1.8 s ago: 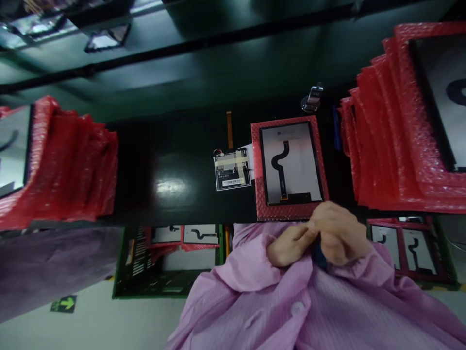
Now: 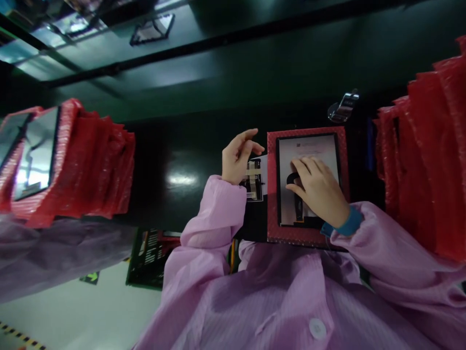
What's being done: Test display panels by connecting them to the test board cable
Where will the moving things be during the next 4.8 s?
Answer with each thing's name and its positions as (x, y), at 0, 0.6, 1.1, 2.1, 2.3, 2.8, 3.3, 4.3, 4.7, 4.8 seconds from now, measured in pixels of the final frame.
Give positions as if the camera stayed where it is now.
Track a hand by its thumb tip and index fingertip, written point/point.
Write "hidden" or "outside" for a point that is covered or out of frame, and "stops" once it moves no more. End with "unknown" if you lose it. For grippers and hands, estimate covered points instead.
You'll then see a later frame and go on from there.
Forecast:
orange test board flex cable: (256, 150) (257, 145) (265, 156) (270, 170) (270, 170) (278, 173) (270, 171) (254, 166) stops
left hand: (253, 139)/(259, 135) (255, 142)/(262, 148) (265, 153)/(265, 163) (268, 165)/(268, 175) (270, 165)/(270, 174) (274, 170)/(272, 176) (277, 171)/(276, 173) (284, 213)/(285, 201) (283, 214)/(285, 207) (283, 215)/(285, 207)
right hand: (288, 183)/(291, 159) (290, 181)/(293, 155) (290, 171)/(282, 179) (275, 175)/(278, 180) (275, 174)/(278, 180) (276, 177)/(279, 181) (278, 179)/(276, 178) (334, 216)/(340, 194) (337, 209)/(343, 190) (344, 210)/(347, 191)

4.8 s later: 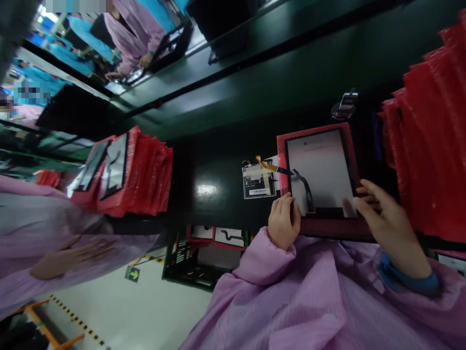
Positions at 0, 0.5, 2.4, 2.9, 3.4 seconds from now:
display panel with black flex cable: (320, 175) (308, 167) hidden (282, 160) (294, 163)
left hand: (295, 206)/(297, 199) (274, 191)/(273, 181) unknown
right hand: (352, 198)/(356, 181) (320, 216)/(328, 193) (281, 199)/(288, 171) (298, 195)/(318, 161) (284, 206)/(299, 153)

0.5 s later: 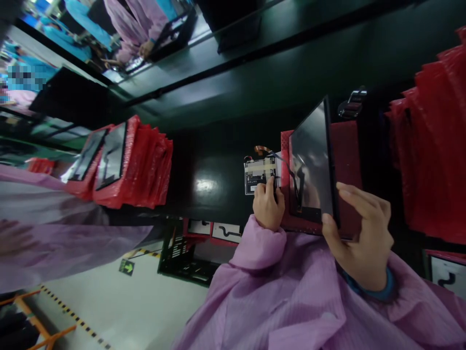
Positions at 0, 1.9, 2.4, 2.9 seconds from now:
display panel with black flex cable: (315, 163) hidden (287, 156) (299, 160)
right hand: (325, 214)/(336, 190) (285, 195)/(293, 167) (303, 192)/(324, 158) (288, 202)/(307, 148)

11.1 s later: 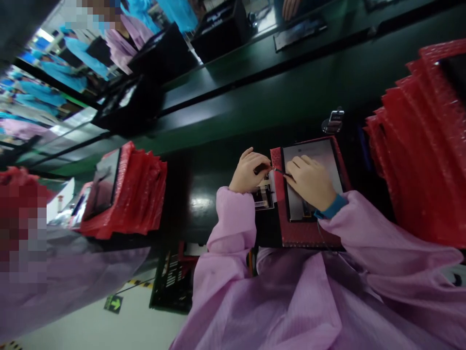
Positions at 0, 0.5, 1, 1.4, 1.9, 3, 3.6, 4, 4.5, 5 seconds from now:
display panel with black flex cable: (315, 178) (315, 178) (315, 178) (315, 178) (310, 179) (314, 179) (283, 193) (214, 189) stops
red bubble wrap sleeve: (313, 193) (313, 193) (313, 193) (313, 193) (312, 194) (314, 192) (287, 203) (218, 199) stops
orange test board flex cable: (264, 168) (272, 177) (274, 178) (273, 176) (253, 156) stops
left hand: (268, 166)/(269, 167) (272, 179)/(271, 183) (276, 176)/(272, 184) (274, 172)/(269, 181) (302, 209)/(298, 188) (308, 223)/(309, 204) (262, 211)/(253, 196) (208, 200)/(201, 197) (231, 197)/(226, 187) outside/(465, 197)
right hand: (285, 174)/(287, 175) (280, 175)/(283, 182) (279, 180)/(279, 183) (278, 179)/(280, 182) (334, 140)/(328, 134) (345, 123)/(344, 122) (323, 133)/(325, 128) (298, 161)/(298, 160) (352, 200)/(344, 179) outside

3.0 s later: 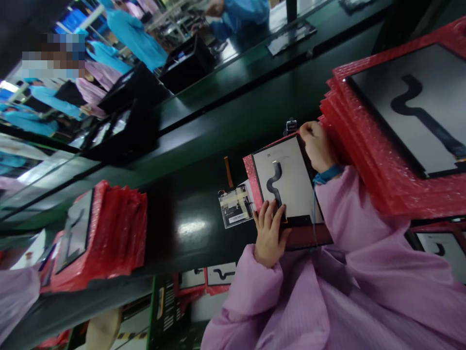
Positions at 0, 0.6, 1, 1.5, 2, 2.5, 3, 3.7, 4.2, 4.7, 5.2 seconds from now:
display panel with black flex cable: (285, 183) (258, 201) (198, 210) stops
red bubble wrap sleeve: (287, 194) (264, 210) (203, 219) stops
display panel with black flex cable: (415, 109) (415, 109) (415, 109) (415, 109) (415, 109) (445, 111) (304, 181) (296, 194) (294, 186) (288, 190) (287, 187)
red bubble wrap sleeve: (411, 119) (411, 119) (411, 119) (411, 119) (411, 119) (445, 127) (301, 188) (293, 201) (293, 193) (286, 191) (286, 191)
left hand: (287, 225)/(284, 206) (238, 223)/(231, 210) (189, 223)/(184, 221) (211, 215)/(205, 206) (376, 189)/(381, 179) (378, 155)/(401, 173) unknown
right hand: (298, 130)/(297, 130) (275, 144)/(278, 138) (267, 169)/(267, 168) (309, 197)/(293, 181) (439, 194)/(425, 194) (419, 180)/(414, 183) (324, 244)/(316, 220) (322, 197)/(321, 187) (317, 192)/(316, 184) (285, 190)/(285, 176) (275, 193)/(271, 172)

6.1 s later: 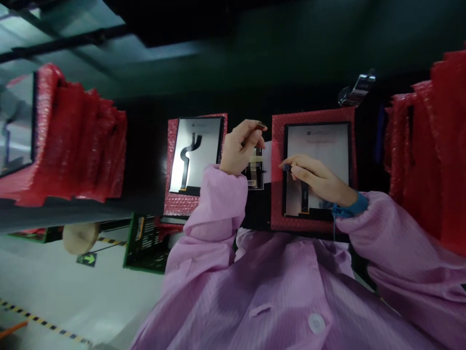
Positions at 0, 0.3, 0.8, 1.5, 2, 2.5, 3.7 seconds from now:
orange test board flex cable: (261, 127) (273, 146) (278, 156) (279, 157) (278, 158) (264, 163) (260, 157)
left hand: (261, 128)/(267, 132) (271, 146)/(270, 156) (275, 160)/(273, 168) (276, 160)/(272, 168) (281, 161)/(273, 167) (261, 154)/(262, 155) (273, 198)/(279, 186)
right hand: (291, 166)/(294, 181) (292, 167)/(298, 176) (285, 163)/(285, 170) (283, 164)/(283, 170) (282, 167)/(286, 173) (286, 159)/(283, 168) (341, 191)/(344, 180)

